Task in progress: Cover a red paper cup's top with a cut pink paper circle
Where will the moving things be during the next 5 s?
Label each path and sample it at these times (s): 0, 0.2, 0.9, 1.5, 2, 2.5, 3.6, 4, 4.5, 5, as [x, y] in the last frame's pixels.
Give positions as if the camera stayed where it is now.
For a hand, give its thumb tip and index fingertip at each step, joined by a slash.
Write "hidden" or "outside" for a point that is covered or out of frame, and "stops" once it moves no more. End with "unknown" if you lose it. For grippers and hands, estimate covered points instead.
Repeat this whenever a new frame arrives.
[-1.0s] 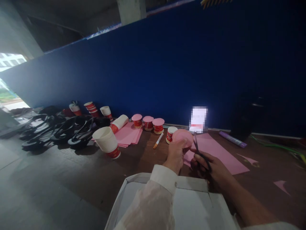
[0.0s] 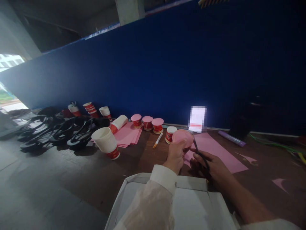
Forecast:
pink paper circle: [183, 138] [183, 138] [183, 138] [183, 138] [182, 138] [183, 138] [177, 135] [174, 133] stops
left hand: [186, 139]/[185, 137] [187, 139]/[185, 138] [187, 139]/[185, 139] [187, 138]/[185, 138] [187, 139]/[184, 138] [187, 138]/[184, 137] [181, 136]/[177, 137] [175, 136]/[173, 137] stops

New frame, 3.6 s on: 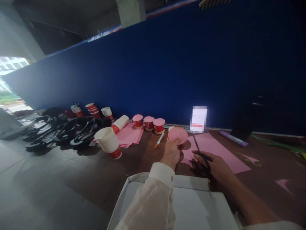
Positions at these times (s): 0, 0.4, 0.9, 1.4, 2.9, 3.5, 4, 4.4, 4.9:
pink paper circle: [178, 135] [176, 133] [174, 132] [176, 132] [181, 140] [182, 140] [185, 141] stops
left hand: [182, 137]/[179, 137] [177, 136]/[175, 137] [175, 135]/[175, 136] [177, 137]/[176, 137] [180, 138]/[178, 136] [182, 138]/[181, 136] [184, 140]/[184, 138] stops

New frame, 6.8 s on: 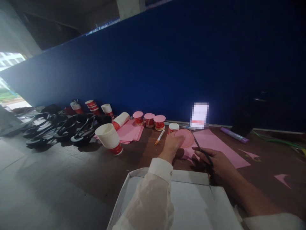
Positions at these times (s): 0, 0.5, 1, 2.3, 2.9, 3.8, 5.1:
pink paper circle: [185, 138] [184, 134] [183, 132] [190, 132] [190, 133] [189, 133] [186, 131]
left hand: [184, 137]/[185, 135] [181, 134]/[177, 133] [181, 133]/[175, 134] [189, 136]/[183, 136] [189, 137]/[183, 136] [188, 136]/[182, 136] [185, 134]/[180, 135]

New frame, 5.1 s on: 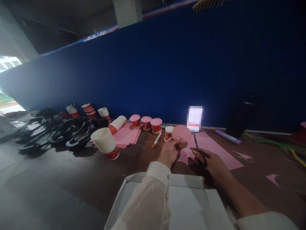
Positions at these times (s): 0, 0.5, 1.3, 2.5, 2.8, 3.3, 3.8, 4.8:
left hand: [180, 137]/[176, 138] [179, 138]/[175, 138] [185, 140]/[180, 138] [184, 139]/[180, 137] [184, 138]/[180, 138] [185, 138]/[179, 139] [183, 140]/[181, 138] [187, 141]/[184, 139]

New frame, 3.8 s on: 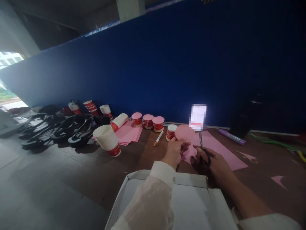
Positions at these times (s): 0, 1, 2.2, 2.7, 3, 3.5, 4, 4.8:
left hand: [186, 139]/[183, 136] [190, 140]/[187, 138] [191, 140]/[187, 139] [190, 141]/[188, 139] [193, 141]/[188, 140] [190, 141]/[188, 140] [191, 141]/[189, 140] [191, 139]/[186, 139]

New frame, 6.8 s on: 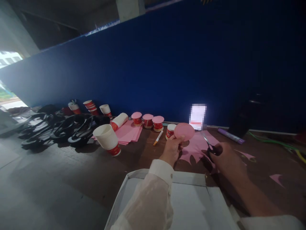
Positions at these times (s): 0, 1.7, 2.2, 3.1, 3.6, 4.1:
pink paper circle: [184, 132] [164, 124] [173, 125] [168, 124] [180, 127] [183, 129]
black-handled scissors: [209, 145] [211, 151] [205, 140] [204, 141] [190, 151] [190, 146]
left hand: [187, 135]/[181, 137] [165, 128]/[163, 130] [174, 128]/[172, 130] [169, 127]/[167, 130] [180, 133]/[177, 135] [183, 134]/[182, 135]
right hand: [207, 148]/[214, 148] [214, 153]/[212, 152] [205, 146]/[201, 145] [201, 146]/[201, 140] [187, 154]/[186, 150] [188, 151]/[187, 148]

